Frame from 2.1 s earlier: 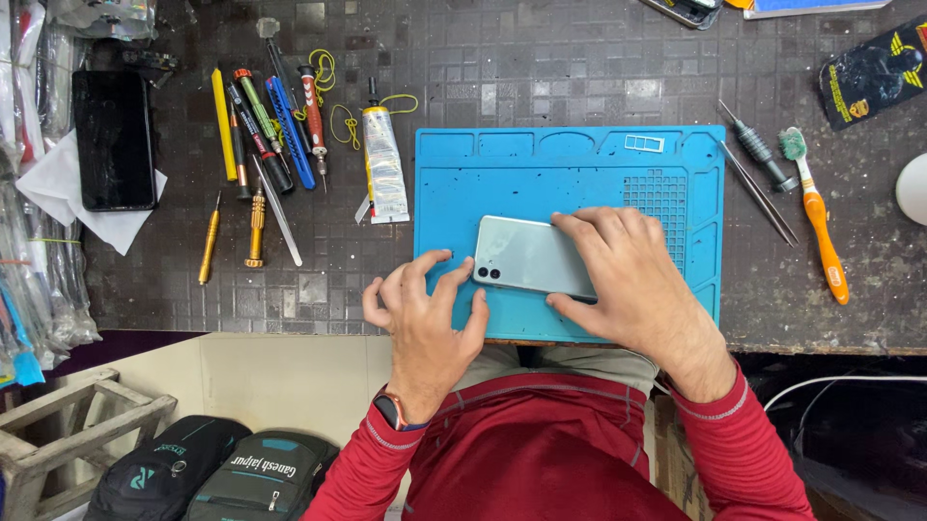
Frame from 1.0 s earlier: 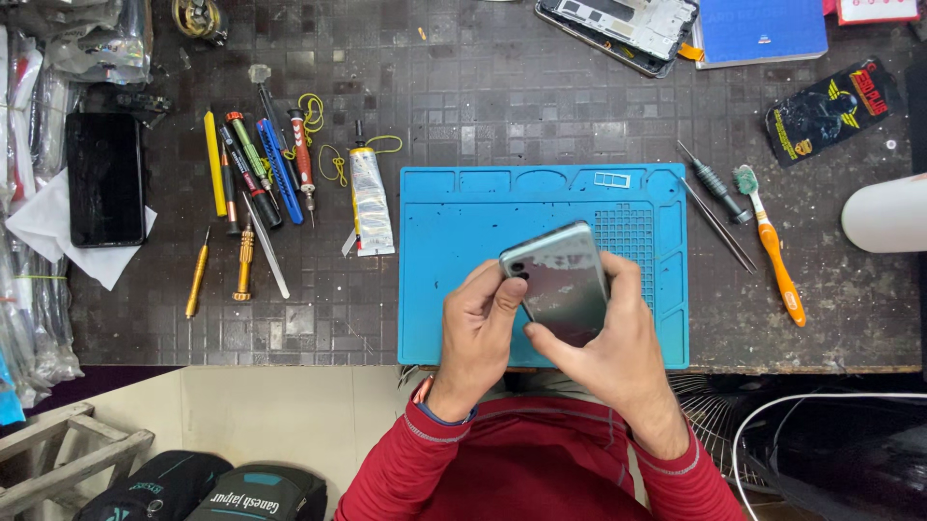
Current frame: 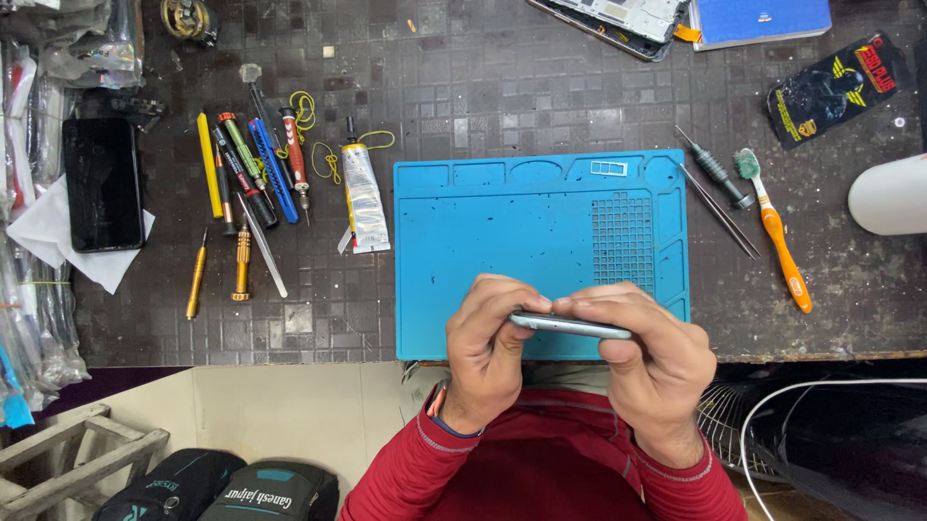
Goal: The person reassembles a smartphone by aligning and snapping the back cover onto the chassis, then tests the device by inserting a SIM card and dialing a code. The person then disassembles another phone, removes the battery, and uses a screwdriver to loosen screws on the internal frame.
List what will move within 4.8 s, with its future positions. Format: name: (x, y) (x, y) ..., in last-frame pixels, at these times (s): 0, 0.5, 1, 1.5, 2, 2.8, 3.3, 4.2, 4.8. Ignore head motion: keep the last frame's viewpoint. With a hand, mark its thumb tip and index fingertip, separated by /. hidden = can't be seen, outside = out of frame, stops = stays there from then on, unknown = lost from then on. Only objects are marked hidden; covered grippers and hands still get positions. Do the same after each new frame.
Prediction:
light green smartphone: (571, 326) (536, 305) (562, 296) (537, 273) (567, 270) (536, 292) (505, 291) (506, 320) (499, 323)
left hand: (532, 324)/(539, 300) (496, 302)/(516, 287) (526, 299)/(536, 276) (538, 281)/(538, 279) (527, 272)/(511, 227) (498, 250)/(536, 221) (493, 268)/(478, 232) (514, 323)/(481, 284) (488, 323)/(453, 284)
right hand: (602, 343)/(583, 303) (573, 326)/(577, 288) (606, 290)/(597, 275) (531, 360)/(552, 289) (597, 318)/(615, 289) (573, 310)/(580, 260) (565, 325)/(561, 292) (542, 337)/(557, 318) (560, 353)/(577, 327)

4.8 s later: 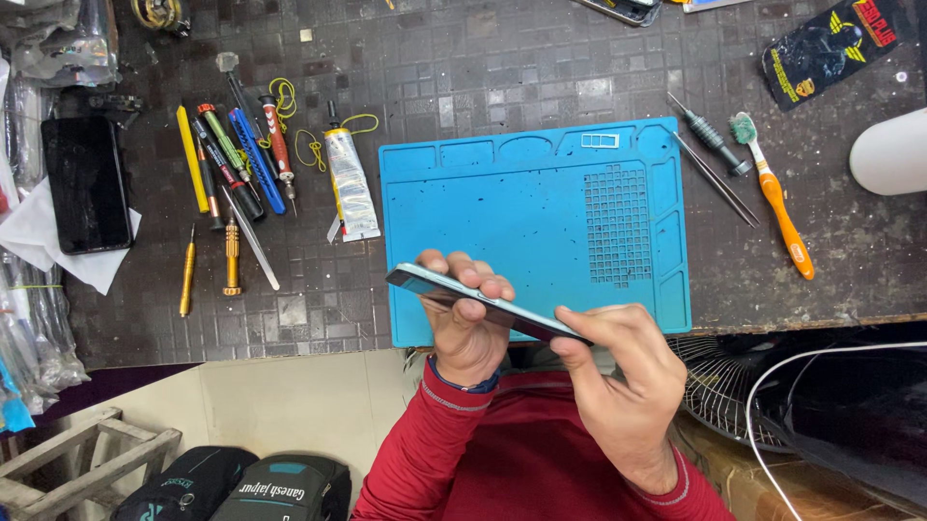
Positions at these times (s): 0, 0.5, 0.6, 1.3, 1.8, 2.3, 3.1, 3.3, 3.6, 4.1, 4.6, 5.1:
light green smartphone: (490, 307) (500, 277) (511, 275) (597, 275) (571, 278) (537, 276) (527, 271) (540, 270) (552, 269) (551, 264) (552, 294) (578, 285)
left hand: (478, 307)/(443, 270) (473, 288)/(468, 237) (503, 280)/(508, 234) (564, 296)/(573, 258) (562, 286)/(558, 273) (521, 293)/(526, 257) (513, 283)/(512, 250) (480, 282)/(480, 252) (475, 283)/(481, 257) (477, 276)/(478, 250) (531, 309)/(526, 280) (523, 292)/(516, 269)
right hand: (552, 334)/(568, 308) (562, 304)/(571, 280) (556, 298)/(567, 269) (640, 269)/(661, 253) (582, 276)/(588, 264) (562, 286)/(549, 266) (534, 277)/(539, 264) (535, 277)/(535, 259) (498, 286)/(498, 266) (498, 277)/(499, 260) (566, 296)/(591, 276) (618, 289)/(638, 275)

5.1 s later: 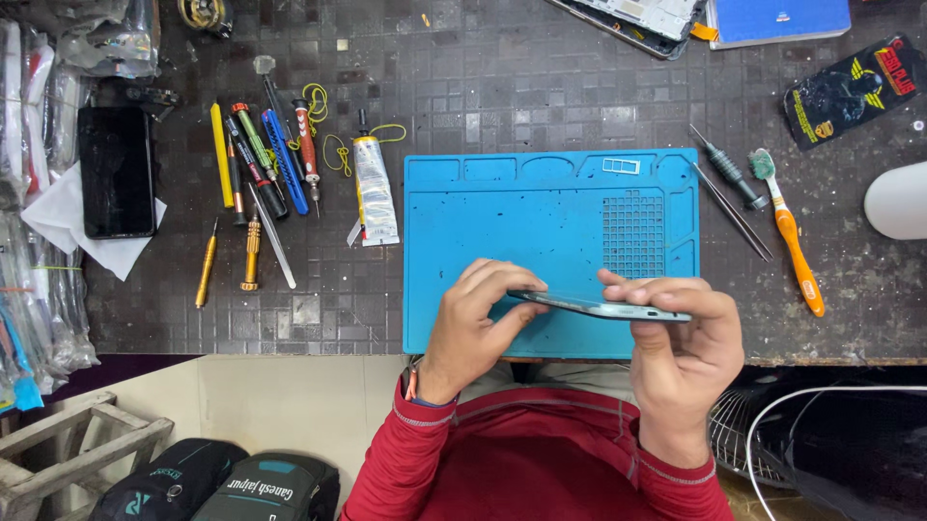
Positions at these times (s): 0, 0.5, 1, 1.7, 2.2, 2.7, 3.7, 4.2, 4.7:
light green smartphone: (597, 305) (587, 309) (579, 314) (571, 291) (514, 260) (548, 273) (545, 291) stops
small SIM card tray: (620, 166) (620, 166) (620, 166) (620, 166) (620, 166) (620, 166) (626, 159) (626, 172) (668, 168)
left hand: (540, 308)/(535, 286) (541, 320)/(527, 296) (555, 323)/(507, 289) (504, 226)/(546, 186) (521, 288)/(545, 238) (528, 294)/(538, 262) (528, 299)/(524, 285) stops
right hand: (637, 313)/(658, 300) (643, 307)/(674, 295) (624, 313)/(652, 300) (611, 334)/(611, 305) (571, 337)/(561, 302) (640, 203)/(654, 177) (636, 169)/(651, 150) (635, 176)/(652, 163) (668, 188)/(688, 180)

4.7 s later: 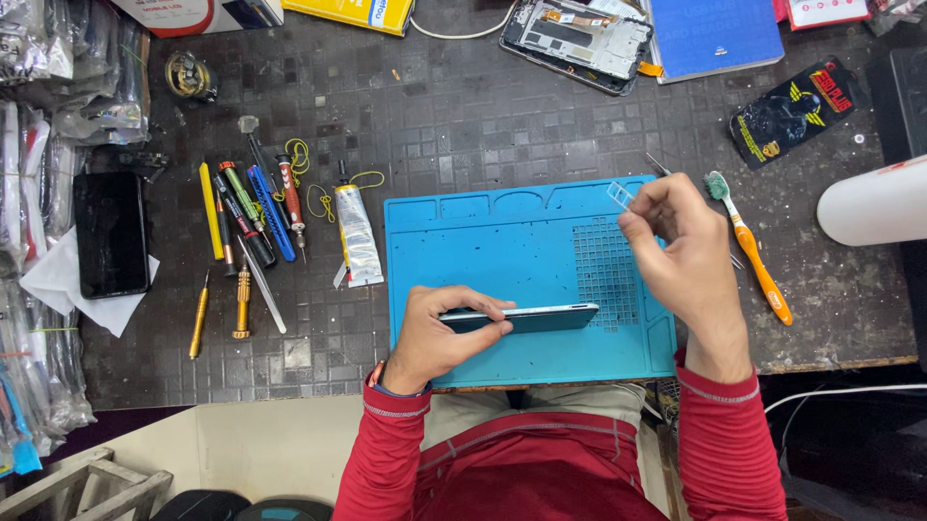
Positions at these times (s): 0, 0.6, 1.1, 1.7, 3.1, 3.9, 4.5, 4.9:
small SIM card tray: (621, 197) (640, 270) (625, 300) (586, 300) hidden hidden hidden hidden
left hand: (503, 326)/(498, 319) (506, 326)/(497, 319) (507, 326)/(498, 319) (508, 327)/(498, 323) (505, 326)/(496, 278) (497, 273)/(558, 291) (477, 250)/(551, 270) (478, 248)/(551, 261)
right hand: (624, 215)/(640, 206) (649, 271)/(636, 262) (631, 301)/(638, 292) (602, 299)/(602, 288) (598, 320)/(628, 293) (627, 241)/(595, 247) (596, 274)/(575, 266) (549, 411)/(533, 361)

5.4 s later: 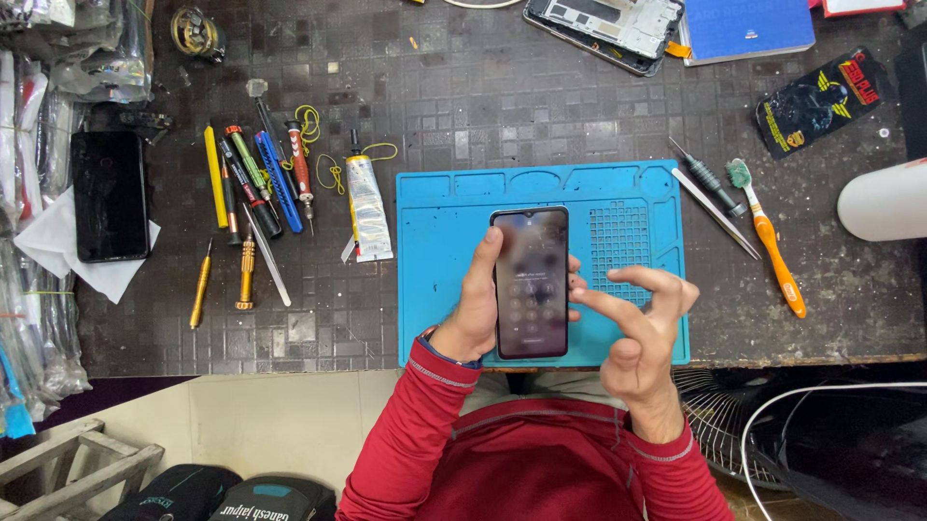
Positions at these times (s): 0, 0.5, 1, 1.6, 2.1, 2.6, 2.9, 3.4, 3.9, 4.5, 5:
right hand: (622, 344)/(581, 289) (554, 391)/(537, 343) (566, 404)/(537, 348) (528, 373)/(529, 299) (557, 366)/(558, 294) (539, 369)/(533, 300) (533, 376)/(520, 310) (555, 384)/(536, 318) (577, 376)/(560, 320) (561, 383)/(547, 317) (544, 393)/(527, 331)

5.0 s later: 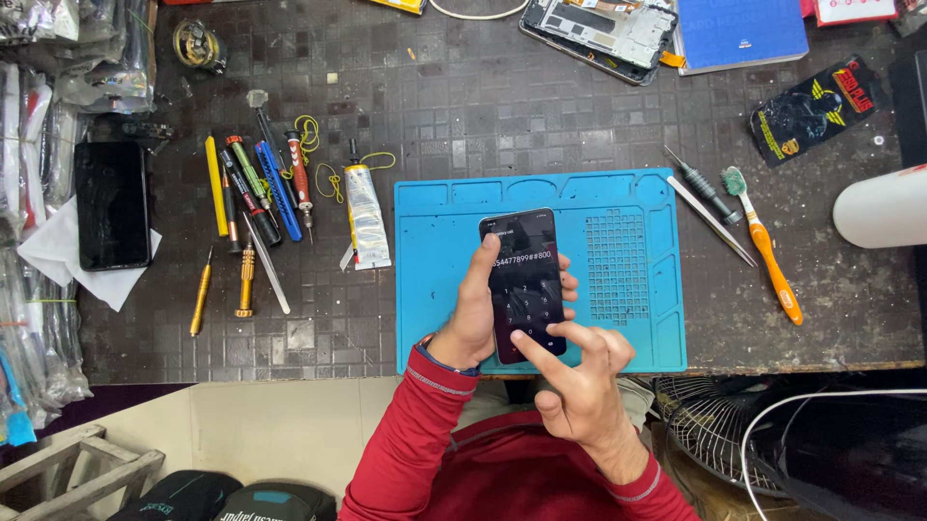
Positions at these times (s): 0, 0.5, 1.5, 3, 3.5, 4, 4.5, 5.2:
right hand: (537, 397)/(520, 335) (536, 384)/(533, 321) (512, 373)/(508, 313) (510, 352)/(519, 301) (530, 352)/(552, 300) (546, 377)/(557, 333) (532, 378)/(538, 332) (522, 354)/(530, 304)

